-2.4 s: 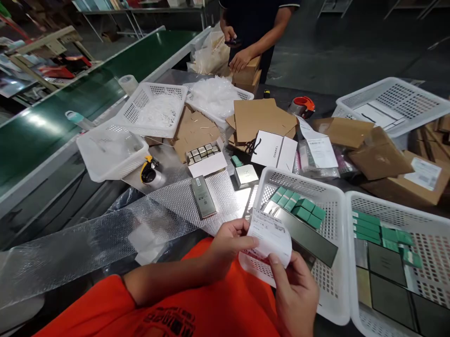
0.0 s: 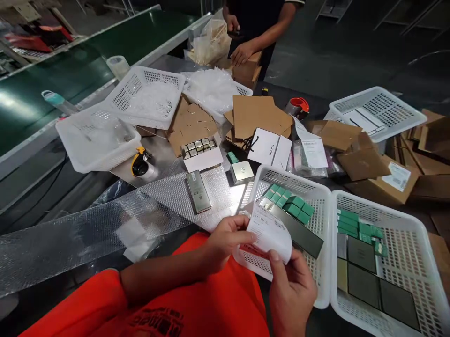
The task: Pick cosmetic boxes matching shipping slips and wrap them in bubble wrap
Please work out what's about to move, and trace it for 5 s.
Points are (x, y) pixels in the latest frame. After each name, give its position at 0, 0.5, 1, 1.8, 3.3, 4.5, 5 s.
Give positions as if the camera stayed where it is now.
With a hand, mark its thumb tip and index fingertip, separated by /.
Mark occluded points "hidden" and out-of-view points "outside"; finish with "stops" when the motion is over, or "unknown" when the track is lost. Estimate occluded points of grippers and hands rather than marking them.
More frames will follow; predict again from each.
white shipping slip: (269, 235) (285, 251) (286, 256) (287, 253) (312, 266) (305, 253) (307, 246)
left hand: (265, 237)/(258, 234) (285, 260)/(273, 253) (285, 263)/(270, 254) (285, 259)/(272, 253) (315, 270)/(298, 261) (312, 257)/(292, 240) (314, 251)/(298, 242)
right hand: (273, 250)/(274, 250) (285, 270)/(286, 266) (286, 272)/(286, 269) (288, 266)/(288, 263) (366, 305)/(364, 302) (388, 249)/(379, 247) (348, 226)/(338, 222)

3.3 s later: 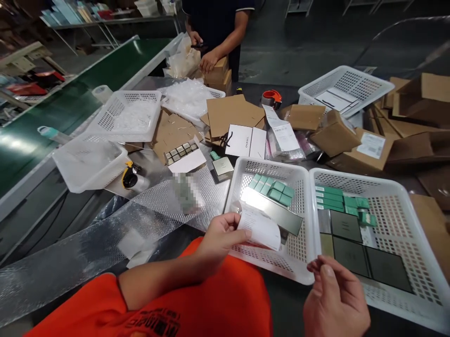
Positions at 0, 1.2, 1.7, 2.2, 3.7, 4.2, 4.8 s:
white shipping slip: (259, 229) (263, 223) (262, 216) (278, 213) (289, 220) (287, 218) (295, 220)
left hand: (257, 232)/(250, 229) (265, 225)/(253, 215) (266, 218)/(256, 214) (279, 216)/(267, 216) (292, 222)/(280, 222) (292, 220)/(280, 221) (296, 219)/(281, 222)
right hand: (322, 261)/(325, 260) (366, 215)/(360, 215) (332, 201)/(323, 199) (326, 192)/(324, 193) (299, 224)/(296, 232) (296, 223)/(291, 230) unknown

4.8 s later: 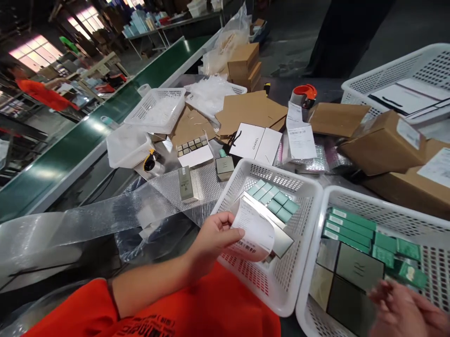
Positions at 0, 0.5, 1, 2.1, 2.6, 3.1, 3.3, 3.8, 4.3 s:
white shipping slip: (252, 232) (248, 232) (243, 232) (244, 235) (241, 236) (240, 233) (241, 235) (239, 231) (241, 235)
small green cosmetic box: (412, 276) (412, 276) (412, 276) (425, 310) (410, 303) (437, 294) (403, 280) (399, 280) (399, 280)
left hand: (250, 231)/(239, 231) (245, 232)/(240, 231) (242, 232)/(236, 227) (244, 233)/(239, 224) (240, 237)/(237, 221) (238, 231)/(233, 230) (237, 231)/(234, 228) (236, 228)/(233, 224) (242, 229)/(237, 222)

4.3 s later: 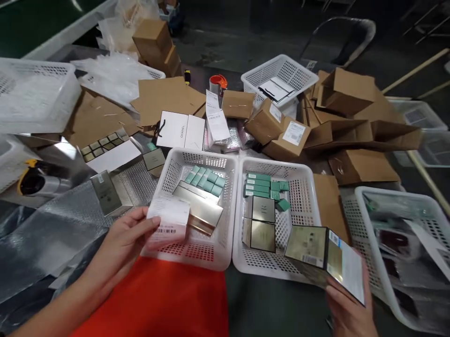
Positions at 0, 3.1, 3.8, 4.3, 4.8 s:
white shipping slip: (167, 222) (124, 226) (87, 226) (89, 223) (99, 229)
left hand: (165, 216)/(163, 211) (114, 227)/(117, 227) (71, 231)/(74, 232) (74, 228)/(78, 228) (87, 225)/(96, 230)

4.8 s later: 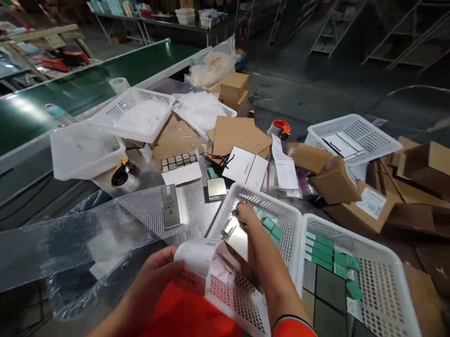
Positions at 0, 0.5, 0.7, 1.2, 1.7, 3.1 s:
white shipping slip: (195, 265) (203, 265) (210, 268) (210, 265) (209, 268) (210, 271)
small green cosmetic box: (277, 232) (273, 229) (271, 228) (267, 224) (283, 216) hidden
left hand: (188, 258)/(189, 263) (197, 261)/(197, 260) (205, 263)/(205, 260) (204, 264)/(203, 260) (205, 266)/(201, 262) (205, 270)/(199, 265)

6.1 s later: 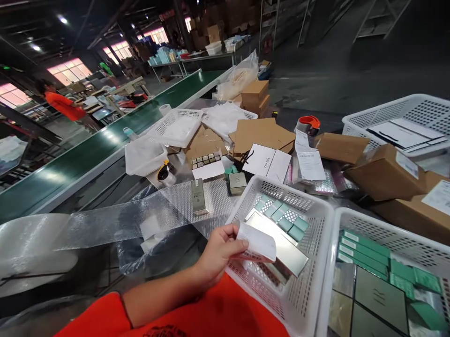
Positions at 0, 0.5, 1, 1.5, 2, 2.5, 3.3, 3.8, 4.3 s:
white shipping slip: (256, 242) (257, 245) (267, 249) (270, 251) (271, 257) (274, 260) (275, 261) (275, 258) (262, 252)
left hand: (253, 243)/(245, 240) (254, 246)/(247, 242) (263, 249)/(255, 246) (268, 253)/(260, 249) (269, 251)/(259, 248) (271, 252)/(261, 250) (273, 255)/(263, 255) (275, 254)/(262, 254) (259, 243)/(250, 246)

